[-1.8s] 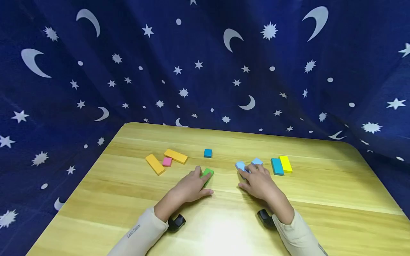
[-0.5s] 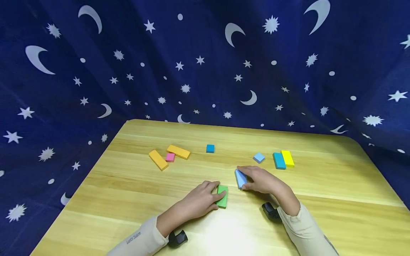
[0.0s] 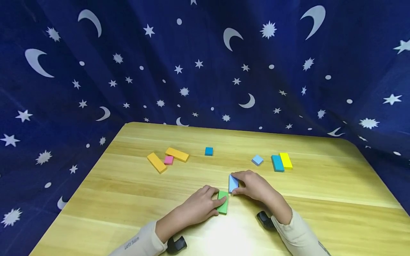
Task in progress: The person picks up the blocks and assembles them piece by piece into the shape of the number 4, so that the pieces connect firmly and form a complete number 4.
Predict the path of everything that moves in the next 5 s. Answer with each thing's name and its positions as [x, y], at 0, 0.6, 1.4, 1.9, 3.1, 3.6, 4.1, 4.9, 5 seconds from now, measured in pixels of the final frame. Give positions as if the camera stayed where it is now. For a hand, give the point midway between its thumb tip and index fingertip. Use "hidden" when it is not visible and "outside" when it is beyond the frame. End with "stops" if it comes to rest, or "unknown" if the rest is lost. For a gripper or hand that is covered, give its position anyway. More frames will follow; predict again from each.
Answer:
green rectangular block: [222, 203] [224, 205] [225, 207] [225, 212] [224, 223] [224, 221] stops
light blue rectangular block: [234, 183] [228, 185] [227, 186] [226, 191] [225, 200] [225, 198] stops
left hand: [229, 209] [230, 212] [231, 213] [231, 222] [231, 230] stops
right hand: [237, 186] [232, 185] [230, 186] [229, 192] [228, 201] [227, 199] [227, 197] [208, 155] [206, 153]

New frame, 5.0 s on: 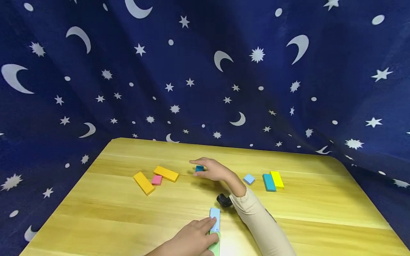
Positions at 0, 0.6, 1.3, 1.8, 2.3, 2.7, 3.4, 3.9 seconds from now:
small teal square block: [199, 169] [201, 177] [204, 186] [207, 190] [211, 192] [211, 192] [215, 198] [214, 200]
right hand: [196, 171] [200, 181] [207, 194] [209, 199] [213, 201] [213, 199] [219, 202] [219, 203]

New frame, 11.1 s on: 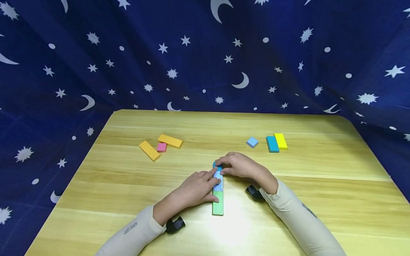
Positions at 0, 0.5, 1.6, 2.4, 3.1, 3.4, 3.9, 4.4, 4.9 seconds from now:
teal rectangular block: [273, 144] [273, 144] [274, 145] [272, 146] [270, 148] [270, 151] [260, 156] [240, 166] [235, 167]
right hand: [222, 171] [242, 151] [277, 145] [275, 144] [273, 146] [270, 151] [260, 156] [239, 167] [233, 169]

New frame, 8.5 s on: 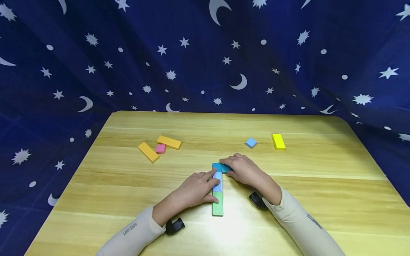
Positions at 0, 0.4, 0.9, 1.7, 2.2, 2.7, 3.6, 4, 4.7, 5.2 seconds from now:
long orange block: [169, 142] [169, 142] [169, 142] [169, 142] [167, 143] [181, 142] [207, 145] [211, 147] [215, 148] [215, 150]
right hand: [228, 169] [227, 169] [228, 168] [205, 146] [176, 144] [191, 146] [217, 156] [221, 160] [219, 152] [219, 154]

